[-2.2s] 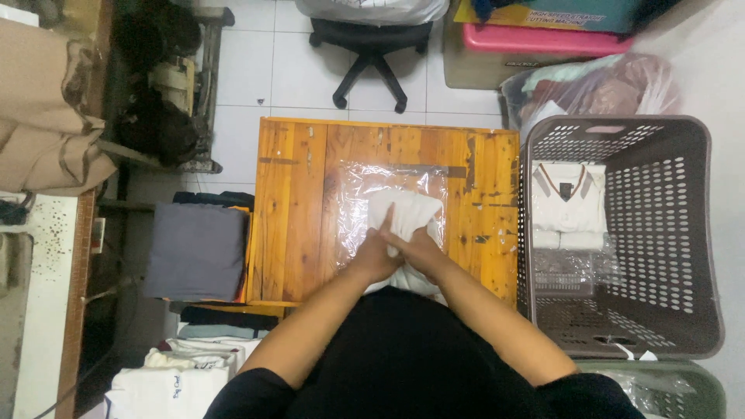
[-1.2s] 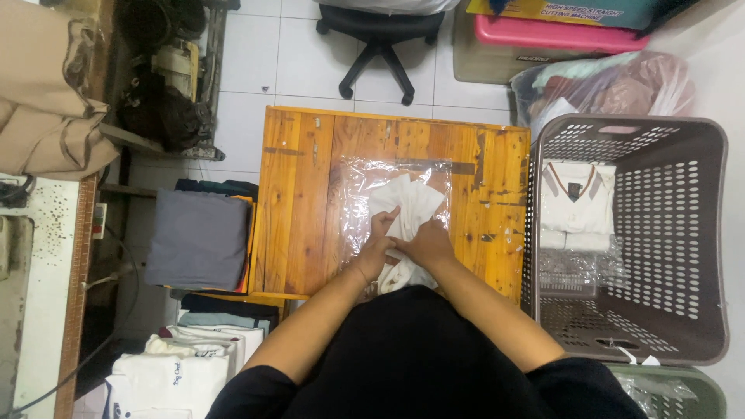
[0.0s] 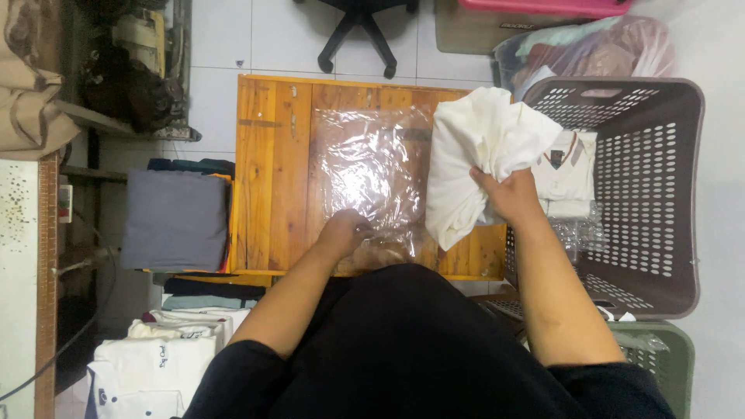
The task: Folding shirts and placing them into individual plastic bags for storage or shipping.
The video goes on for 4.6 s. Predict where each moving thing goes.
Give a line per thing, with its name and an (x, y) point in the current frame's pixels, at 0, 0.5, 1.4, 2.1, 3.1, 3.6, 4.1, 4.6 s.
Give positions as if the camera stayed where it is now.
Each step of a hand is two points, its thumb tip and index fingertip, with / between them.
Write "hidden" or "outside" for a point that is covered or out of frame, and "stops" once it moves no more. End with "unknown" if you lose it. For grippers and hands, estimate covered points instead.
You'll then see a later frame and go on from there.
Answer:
white folded shirt: (480, 157) (449, 188) (414, 212) (423, 185) (435, 162) (442, 161) (405, 164) (385, 202)
clear plastic bag: (372, 180) (367, 176) (351, 134) (369, 52) outside outside (420, 19) (407, 78)
left hand: (372, 234)/(370, 229) (391, 245)/(380, 222) (369, 174)/(371, 169) (381, 177)/(389, 163) (400, 121)/(384, 97) (472, 212)/(347, 41) (420, 163)/(375, 72) (369, 151)/(385, 148)
right hand: (472, 170)/(490, 146) (456, 198)/(461, 177) (429, 226)/(432, 196) (451, 172)/(457, 151) (439, 173)/(450, 141) (418, 166)/(421, 139) (418, 177)/(418, 154) (397, 190)/(399, 187)

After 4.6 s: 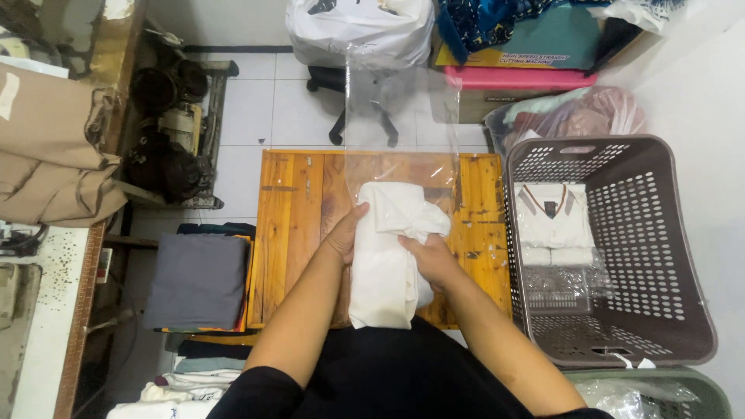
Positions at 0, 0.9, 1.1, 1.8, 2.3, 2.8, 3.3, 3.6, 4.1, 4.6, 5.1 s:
white folded shirt: (390, 248) (395, 239) (394, 231) (376, 226) (379, 229) (384, 225) (386, 227) (389, 224) (391, 216) (386, 221) (376, 219)
clear plastic bag: (402, 145) (385, 184) (382, 188) (362, 200) (372, 201) (375, 200) (375, 200) (378, 197) (383, 190) (376, 195) (369, 195)
left hand: (374, 204)/(388, 202) (387, 221)/(372, 219) (383, 234)/(397, 232) (401, 256)/(352, 229) (357, 256)/(339, 240) (361, 252)/(362, 222) (361, 254)/(363, 226) (405, 239)/(416, 219) (387, 210)/(402, 188) (339, 216)/(341, 217) (333, 203)/(355, 206)
right hand: (399, 236)/(401, 234) (393, 258)/(411, 221) (397, 248)/(413, 216) (391, 262)/(399, 239) (407, 251)/(412, 233) (414, 269)/(412, 247) (386, 231)/(407, 209) (385, 236)/(409, 209) (376, 210)/(404, 180) (370, 241)/(360, 217) (355, 250)/(356, 217)

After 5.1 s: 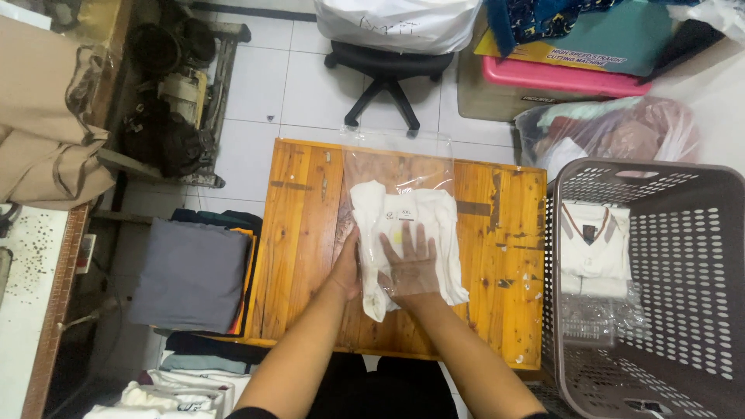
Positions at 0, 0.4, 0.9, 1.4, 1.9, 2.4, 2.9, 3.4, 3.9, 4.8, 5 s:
white folded shirt: (406, 243) (411, 241) (405, 241) (400, 222) (401, 221) (400, 204) (395, 204) (385, 210) stops
clear plastic bag: (400, 214) (408, 211) (399, 214) (398, 214) (398, 219) (398, 214) (392, 218) (385, 226) stops
left hand: (360, 224)/(382, 225) (365, 230)/(394, 233) (364, 227)/(393, 231) (351, 231)/(380, 235) (351, 237)/(382, 245) (361, 237)/(372, 257) (365, 211)/(353, 211) (356, 218)/(343, 221) (345, 220)/(330, 212) (380, 298)/(383, 288) (387, 306)/(400, 273)
right hand: (376, 275)/(381, 236) (381, 288)/(394, 243) (370, 282)/(382, 237) (364, 256)/(378, 216) (371, 262)/(396, 227) (373, 252)/(392, 211) (350, 250)/(357, 218) (386, 240)/(413, 212) (389, 292)/(389, 281) (422, 178)/(441, 174) (396, 270)/(412, 218)

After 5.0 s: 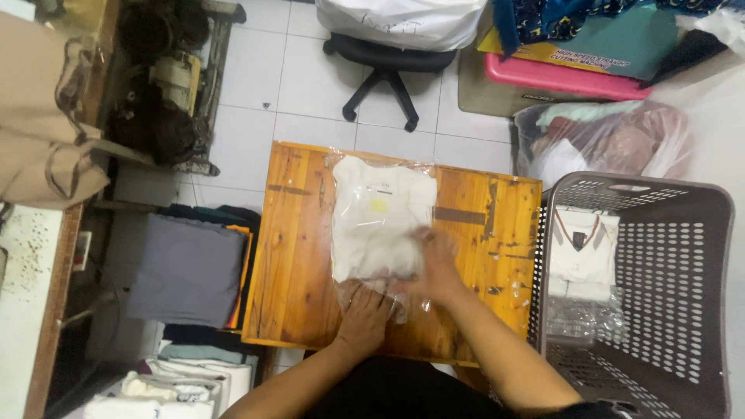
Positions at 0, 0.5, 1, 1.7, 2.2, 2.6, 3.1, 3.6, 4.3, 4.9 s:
white folded shirt: (381, 221) (384, 223) (395, 227) (399, 225) (398, 223) (393, 221) (383, 224) stops
clear plastic bag: (381, 235) (384, 238) (395, 234) (398, 234) (397, 232) (393, 231) (383, 237) (378, 239) (381, 240) (380, 247)
left hand: (381, 314)/(395, 284) (421, 265)/(414, 233) (427, 217)/(420, 207) (445, 232)/(440, 204) (442, 218)/(432, 192) (434, 207)/(418, 182) (410, 236)/(372, 200) (403, 234)/(379, 203) (398, 266)/(370, 236) (338, 211)/(327, 216)
right hand: (392, 286)/(409, 233) (408, 301)/(409, 293) (417, 317)/(410, 307) (460, 244)/(457, 245) (412, 254)/(433, 251) (411, 263)/(434, 252) (408, 252)/(422, 254) (403, 229)/(405, 201) (398, 256)/(413, 201) (415, 230)/(434, 209)

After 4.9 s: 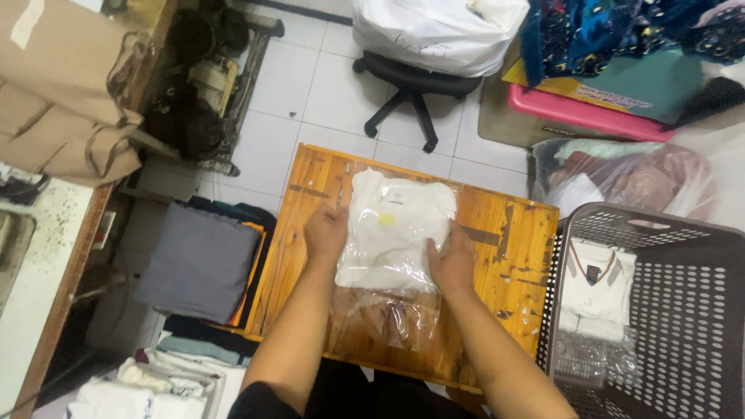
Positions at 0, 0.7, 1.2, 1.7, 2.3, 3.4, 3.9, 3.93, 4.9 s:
white folded shirt: (396, 232) (406, 232) (406, 242) (411, 229) (410, 222) (409, 233) (416, 251) (418, 250) (453, 204)
clear plastic bag: (392, 254) (401, 253) (403, 264) (406, 250) (408, 245) (405, 254) (415, 257) (418, 253) (454, 201)
left hand: (354, 214)/(343, 218) (375, 211)/(374, 203) (387, 208)/(370, 205) (375, 190)/(362, 178) (414, 226)/(403, 190) (347, 273)/(363, 258) (360, 245)/(370, 240) (358, 243)/(367, 238) (368, 172)/(376, 173)
right hand: (429, 240)/(450, 222) (442, 228)/(446, 222) (449, 214)/(459, 221) (455, 210)/(463, 206) (414, 224)/(431, 201) (457, 310)/(446, 292) (485, 307)/(481, 302) (491, 304)/(486, 301) (552, 219)/(542, 222)

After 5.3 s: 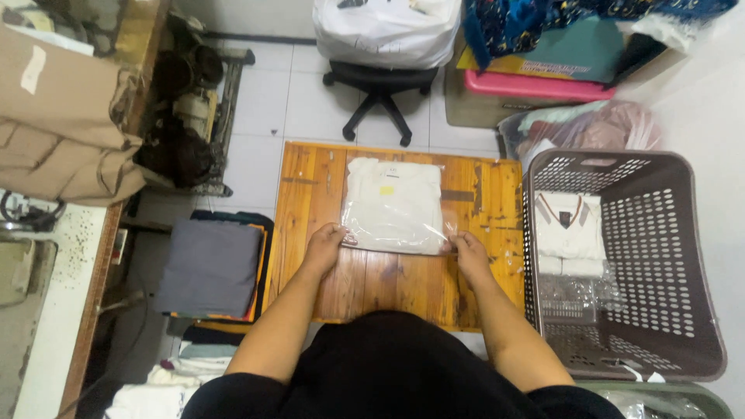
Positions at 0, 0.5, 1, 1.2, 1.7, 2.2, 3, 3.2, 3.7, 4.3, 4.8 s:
white folded shirt: (392, 206) (391, 208) (390, 209) (391, 206) (392, 200) (389, 200) (392, 197) (394, 197) (454, 182) (606, 204) (629, 209)
clear plastic bag: (392, 208) (391, 210) (390, 211) (391, 208) (391, 205) (388, 202) (390, 199) (393, 199) (453, 183) (605, 204) (631, 211)
left hand: (344, 229)/(348, 231) (338, 231)/(346, 232) (338, 228)/(343, 235) (339, 227)/(336, 222) (375, 251)/(367, 237) (343, 215)/(342, 213) (396, 248)/(389, 203) (386, 245)/(388, 203) (438, 224)/(441, 198) (603, 214)/(585, 199) (657, 246)/(658, 224)
right hand: (449, 235)/(448, 236) (447, 234)/(446, 233) (436, 228)/(437, 233) (436, 226)/(445, 227) (407, 253)/(417, 250) (426, 214)/(430, 215) (422, 208)/(436, 210) (421, 201)/(426, 205) (469, 174)/(468, 183) (634, 239)/(633, 232) (634, 233)/(615, 227)

